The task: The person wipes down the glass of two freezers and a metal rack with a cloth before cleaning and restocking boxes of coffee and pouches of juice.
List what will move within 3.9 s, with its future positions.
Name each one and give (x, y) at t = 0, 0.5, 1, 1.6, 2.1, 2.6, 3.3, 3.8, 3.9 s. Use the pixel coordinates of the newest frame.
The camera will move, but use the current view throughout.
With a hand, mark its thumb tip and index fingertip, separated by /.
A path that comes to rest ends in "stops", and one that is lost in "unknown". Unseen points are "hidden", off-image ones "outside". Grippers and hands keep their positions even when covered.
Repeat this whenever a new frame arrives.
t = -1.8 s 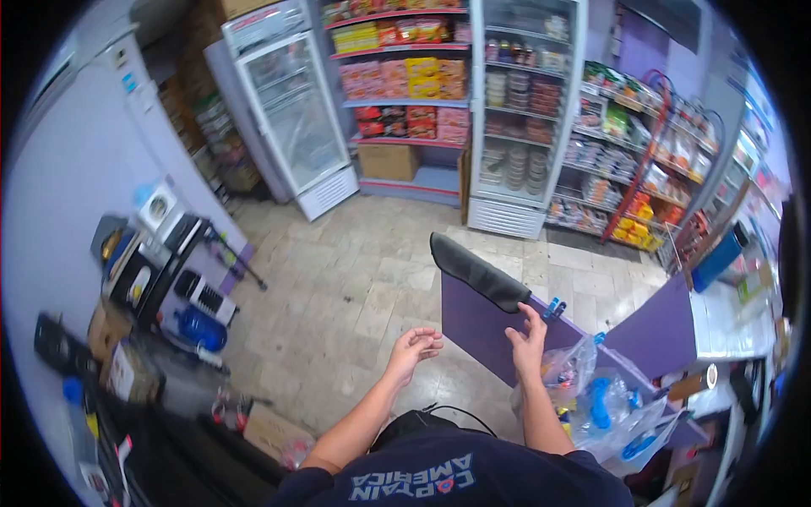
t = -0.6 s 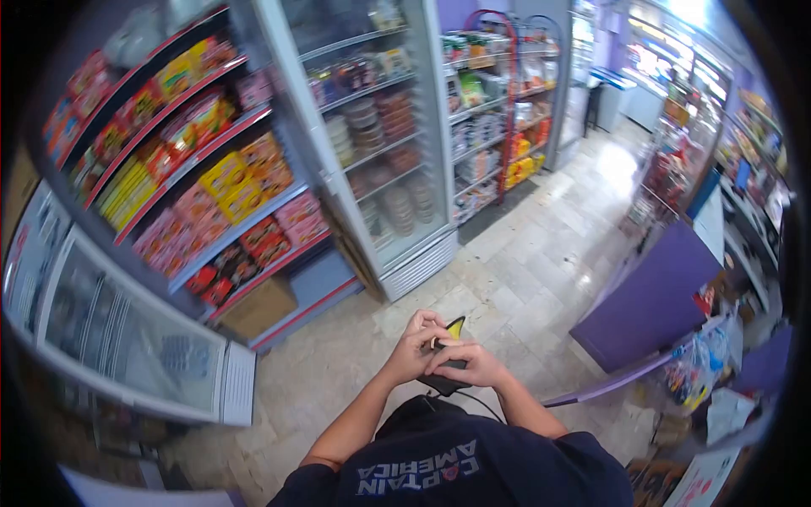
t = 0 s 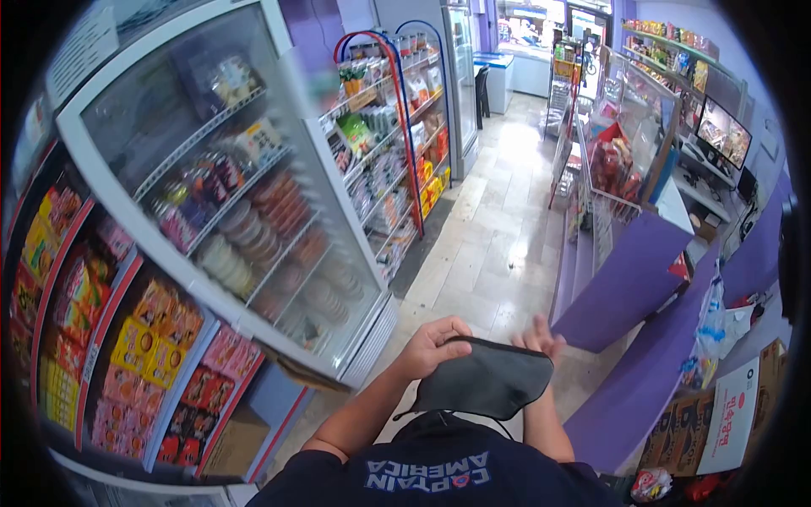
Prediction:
grey and yellow cloth: (484, 378) (453, 214) (477, 151) (507, 96) (506, 80) (526, 72) (527, 59) (542, 52) (543, 49)
left hand: (469, 343)/(468, 336) (435, 175)/(434, 177) (471, 132)/(473, 132) (492, 102)/(494, 104) (497, 87)/(499, 90) (517, 75)/(519, 77) (520, 61)/(521, 63) (531, 56)/(532, 57) (532, 55)/(534, 56)
right hand: (559, 343)/(537, 318) (464, 206)/(451, 203) (494, 153)/(489, 150) (516, 97)/(509, 97) (513, 80)/(508, 80) (532, 74)/(528, 73) (532, 60)/(529, 60) (548, 54)/(548, 54) (549, 51)/(550, 51)

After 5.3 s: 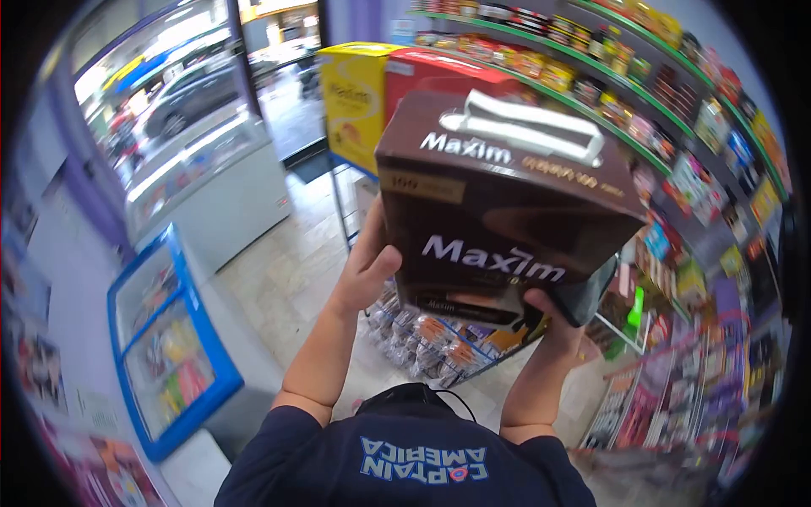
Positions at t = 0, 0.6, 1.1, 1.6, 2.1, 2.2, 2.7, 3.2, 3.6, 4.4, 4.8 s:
grey and yellow cloth: (583, 298) (286, 389) outside outside outside outside outside outside stops
brown Maxim coffee box: (501, 215) (241, 468) outside hidden outside stops
red Maxim coffee box: (437, 74) (437, 74) (437, 74) (437, 74) (437, 74) (437, 74) (437, 74) (437, 74) (474, 143) (499, 125) (397, 327)
left hand: (399, 253)/(393, 186) outside unknown
right hand: (519, 291)/(552, 241) (261, 446)/(240, 435) outside unknown

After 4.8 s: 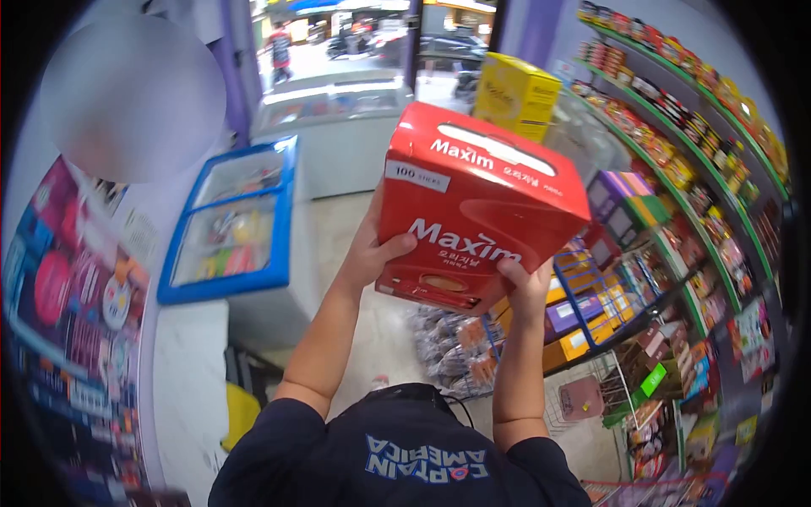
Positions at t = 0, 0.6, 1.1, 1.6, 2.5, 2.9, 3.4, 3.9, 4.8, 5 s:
red Maxim coffee box: (471, 213) (235, 444) outside outside outside stops
yellow Maxim coffee box: (516, 96) (516, 96) (516, 96) (516, 96) (516, 96) (516, 96) (516, 120) (519, 119) (333, 228) (243, 342)
left hand: (416, 237)/(398, 174) (236, 488)/(195, 474) outside outside (367, 321)/(374, 310) (459, 161)/(460, 154) (480, 83)/(487, 89) (491, 71)/(496, 80) (296, 266)/(256, 257) (228, 397)/(192, 403)
right hand: (499, 262)/(529, 212) (253, 466)/(231, 421) outside/(185, 506) outside (435, 275)/(448, 249) (507, 176)/(536, 164) (504, 118)/(539, 118) (504, 124)/(542, 126) (353, 282)/(370, 240) (268, 369)/(262, 332)

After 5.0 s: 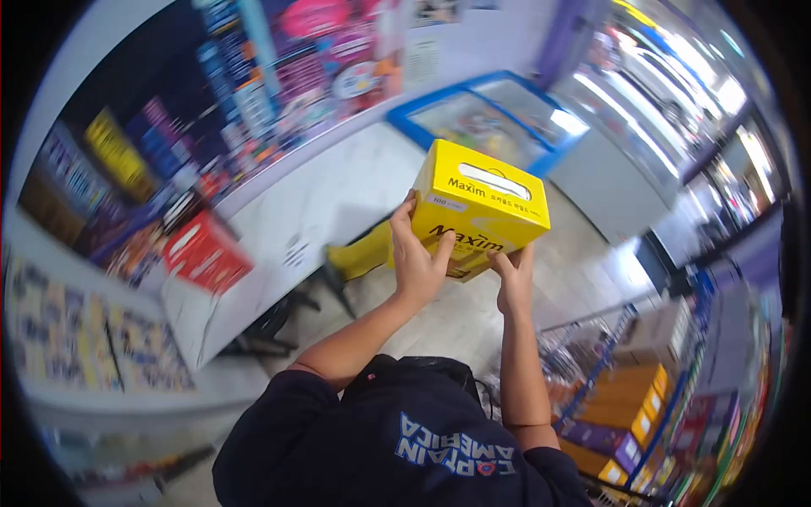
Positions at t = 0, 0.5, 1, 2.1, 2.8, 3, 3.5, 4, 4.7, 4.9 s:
yellow Maxim coffee box: (475, 213) (232, 276) (208, 281) hidden hidden hidden hidden hidden (216, 281) (216, 281)
open carton of juice pouches: (727, 368) (727, 368) (727, 368) (727, 368) (730, 363) (733, 345) (700, 353) (641, 329) (359, 205) (307, 208)
left hand: (447, 233)/(414, 202) (217, 303)/(193, 291) (192, 311)/(178, 292) (633, 404)/(645, 409) (689, 333)/(692, 339) (697, 326)/(692, 343) (700, 318)/(700, 348) (637, 276)/(647, 297) (316, 187)/(336, 186) (278, 196)/(295, 197)
right hand: (491, 252)/(511, 226) (241, 278)/(249, 257) (221, 288)/(228, 260) (694, 397)/(701, 392) (744, 370)/(746, 369) (746, 347)/(752, 349) (713, 347)/(721, 343) (627, 390)/(642, 382) (387, 236)/(393, 224) (334, 228)/(336, 218)

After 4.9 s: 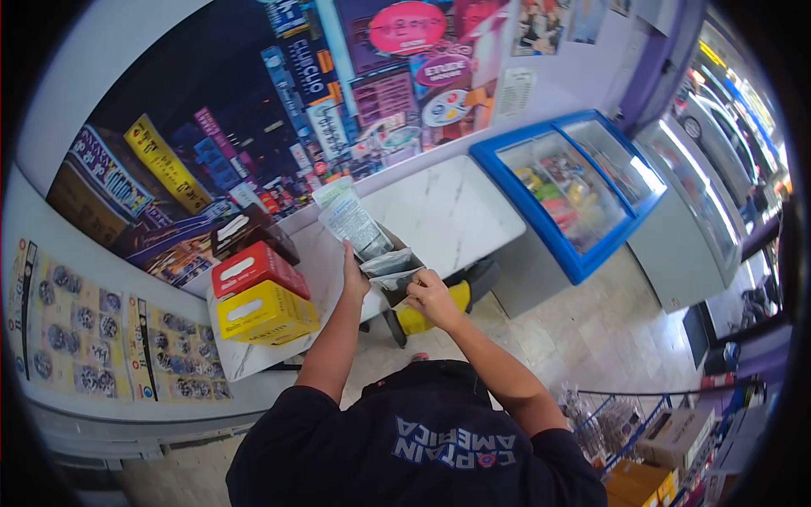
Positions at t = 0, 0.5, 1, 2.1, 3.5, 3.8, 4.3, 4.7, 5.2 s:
open carton of juice pouches: hidden hidden hidden hidden (511, 285) (375, 294) (327, 272) (341, 278) (341, 278)
left hand: (348, 241)/(366, 241) (347, 248)/(348, 247) (561, 273)/(569, 263) (723, 430)/(716, 440) (466, 263)/(477, 264) (331, 294)/(345, 285) (314, 285)/(323, 279) (309, 241)/(296, 229) (654, 380)/(659, 380)
right hand: (410, 303)/(414, 294) (393, 282)/(392, 277) (552, 309)/(555, 307) unknown

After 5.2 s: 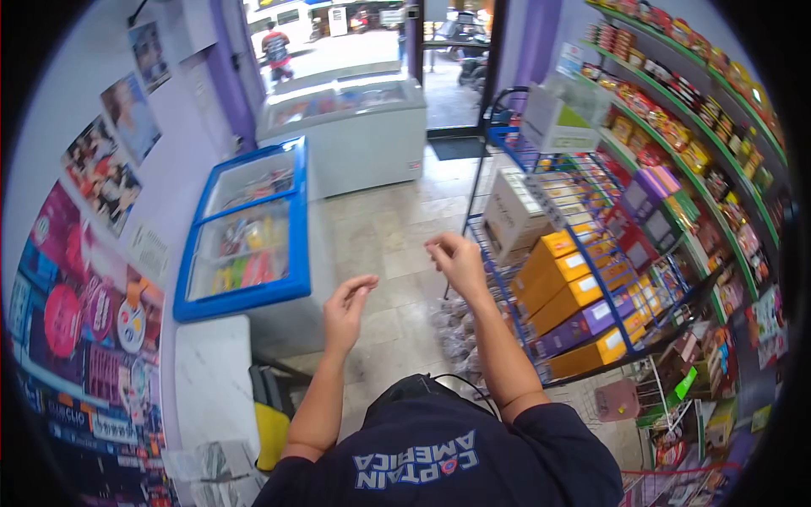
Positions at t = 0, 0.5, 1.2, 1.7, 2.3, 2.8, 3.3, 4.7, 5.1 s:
open carton of juice pouches: (561, 117) (563, 115) (531, 121) (457, 176) (211, 356) (192, 405) (201, 394) stops
stack of colourful snack boxes: (653, 219) (653, 219) (653, 219) (653, 219) hidden hidden hidden (642, 217) (606, 236)
left hand: (363, 288)/(369, 279) (497, 225)/(504, 214) (523, 167)/(487, 112) (448, 234)/(413, 200) (248, 380)/(218, 405) (228, 410)/(217, 435) (230, 399)/(228, 392) (620, 249)/(604, 188) (572, 275)/(551, 218)
right hand: (430, 248)/(430, 247) (544, 102)/(566, 91) (526, 108)/(539, 106) (428, 209)/(432, 205) (240, 394)/(235, 393) (217, 421)/(212, 420) (232, 400)/(220, 396) (631, 257)/(669, 250) (595, 293)/(635, 282)

